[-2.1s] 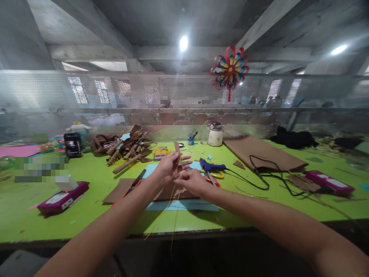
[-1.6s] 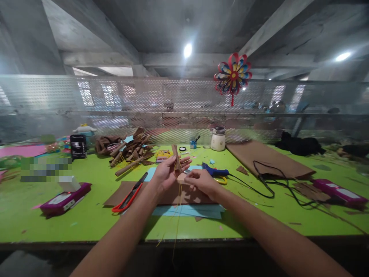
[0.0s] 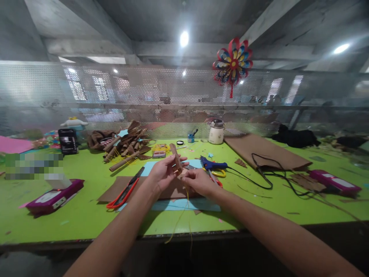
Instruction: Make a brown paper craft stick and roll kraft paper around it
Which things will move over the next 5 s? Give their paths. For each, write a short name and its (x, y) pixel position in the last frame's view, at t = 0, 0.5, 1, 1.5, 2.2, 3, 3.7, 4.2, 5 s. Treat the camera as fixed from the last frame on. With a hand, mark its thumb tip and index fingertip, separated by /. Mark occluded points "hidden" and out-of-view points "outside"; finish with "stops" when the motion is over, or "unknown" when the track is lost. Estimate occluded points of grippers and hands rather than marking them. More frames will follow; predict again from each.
folded brown paper stick: (176, 158) (174, 160) (175, 159) (177, 162) (181, 165) (179, 163) (177, 163) (176, 160) (174, 158)
blue hot glue gun: (213, 165) (213, 165) (213, 165) (209, 164) (217, 150) (217, 148) (209, 157) (208, 158) (205, 164)
yellow string: (188, 208) (191, 208) (192, 210) (188, 215) stops
left hand: (175, 157)/(180, 156) (175, 159)/(180, 161) (175, 159)/(179, 161) (177, 161)/(181, 164) (181, 165)/(185, 168) (179, 163)/(183, 165) (177, 162)/(181, 163) (175, 159)/(179, 159) (175, 158)/(177, 159)
right hand: (182, 179)/(183, 184) (187, 181)/(188, 186) (187, 185)/(189, 190) (218, 166)/(214, 164) (216, 157)/(216, 156) (218, 156)/(216, 158) (213, 165)/(210, 167) (214, 165)/(208, 169) (212, 171)/(210, 175)

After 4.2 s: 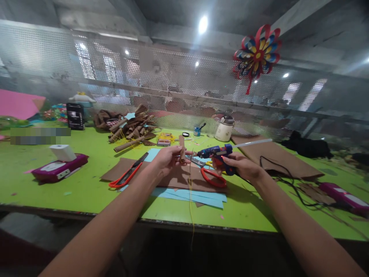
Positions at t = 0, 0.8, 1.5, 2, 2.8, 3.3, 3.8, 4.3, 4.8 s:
folded brown paper stick: (182, 149) (181, 147) (184, 153) (180, 149) (185, 153) (190, 156) (191, 156) (192, 158) (191, 159)
blue hot glue gun: (217, 152) (213, 158) (213, 162) (227, 143) (227, 151) (220, 154) stops
left hand: (182, 148)/(186, 149) (182, 147)/(184, 149) (185, 154)/(189, 156) (182, 148)/(182, 150) (186, 152)/(190, 155) (191, 156)/(194, 159) (193, 157)/(194, 159) (193, 158)/(196, 164) (192, 159)/(195, 162)
right hand: (223, 160)/(215, 163) (219, 166)/(216, 170) (219, 171)/(217, 174) (224, 151)/(226, 149) (229, 159)/(223, 162) (220, 162)/(219, 172) (218, 164)/(220, 172) (218, 164)/(218, 170) (217, 167)/(221, 173)

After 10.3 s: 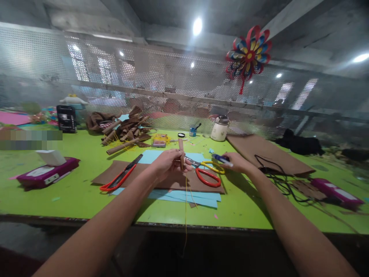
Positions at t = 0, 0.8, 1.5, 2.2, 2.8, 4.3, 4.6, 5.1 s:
folded brown paper stick: (182, 153) (179, 146) (180, 149) (179, 150) (181, 149) (175, 151) (178, 149) (181, 152)
left hand: (184, 153)/(186, 158) (185, 148)/(183, 150) (182, 148)/(183, 152) (182, 149)/(184, 153) (186, 151)/(186, 153) (176, 146)/(182, 149) (179, 144)/(186, 151) (184, 148)/(189, 151)
right hand: (222, 165)/(221, 161) (181, 157)/(180, 161) (183, 160)/(180, 164) (182, 162)/(178, 164) (182, 160)/(177, 161) (189, 158)/(187, 159) (197, 156)/(197, 149) (198, 149)/(193, 146)

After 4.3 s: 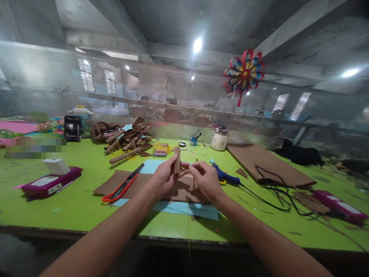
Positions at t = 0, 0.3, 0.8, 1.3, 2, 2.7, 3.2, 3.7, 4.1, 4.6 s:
folded brown paper stick: (177, 162) (181, 160) (183, 163) (181, 163) (175, 159) (185, 168) (173, 158) (184, 164) (187, 171) (184, 176)
narrow brown paper strip: hidden (204, 186) hidden hidden (196, 164) hidden hidden hidden hidden hidden
left hand: (178, 156)/(184, 159) (181, 155)/(188, 161) (186, 158)/(191, 162) (184, 158)/(191, 167) (177, 155)/(180, 159) (185, 161)/(192, 170) (176, 154)/(180, 160) (185, 161)/(188, 167) (189, 165)/(194, 174) (189, 168)/(191, 180)
right hand: (190, 169)/(189, 169) (199, 166)/(198, 160) (200, 160)/(195, 156) (200, 159)/(196, 156) (195, 172)/(198, 176) (212, 170)/(208, 165) (220, 155)/(210, 146) unknown

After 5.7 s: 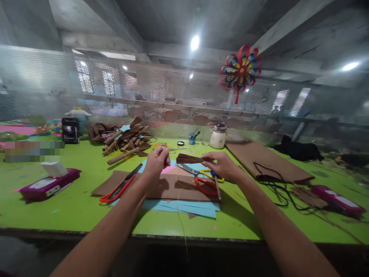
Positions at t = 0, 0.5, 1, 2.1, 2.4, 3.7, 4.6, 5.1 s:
folded brown paper stick: (190, 159) (188, 158) (194, 163) (190, 168) (193, 145) (189, 160) stops
left hand: (171, 149)/(167, 156) (175, 151)/(173, 146) (197, 171)/(195, 171) (192, 173)/(192, 178) (177, 142)/(177, 141) (189, 157)/(191, 158) (194, 163)/(195, 163) (192, 160)/(194, 162)
right hand: (203, 163)/(199, 161) (202, 162)/(199, 161) (200, 165)/(196, 162) (195, 170)/(191, 165) (204, 152)/(202, 152) (189, 162)/(189, 168) (190, 166)/(191, 170) (187, 164)/(187, 167)

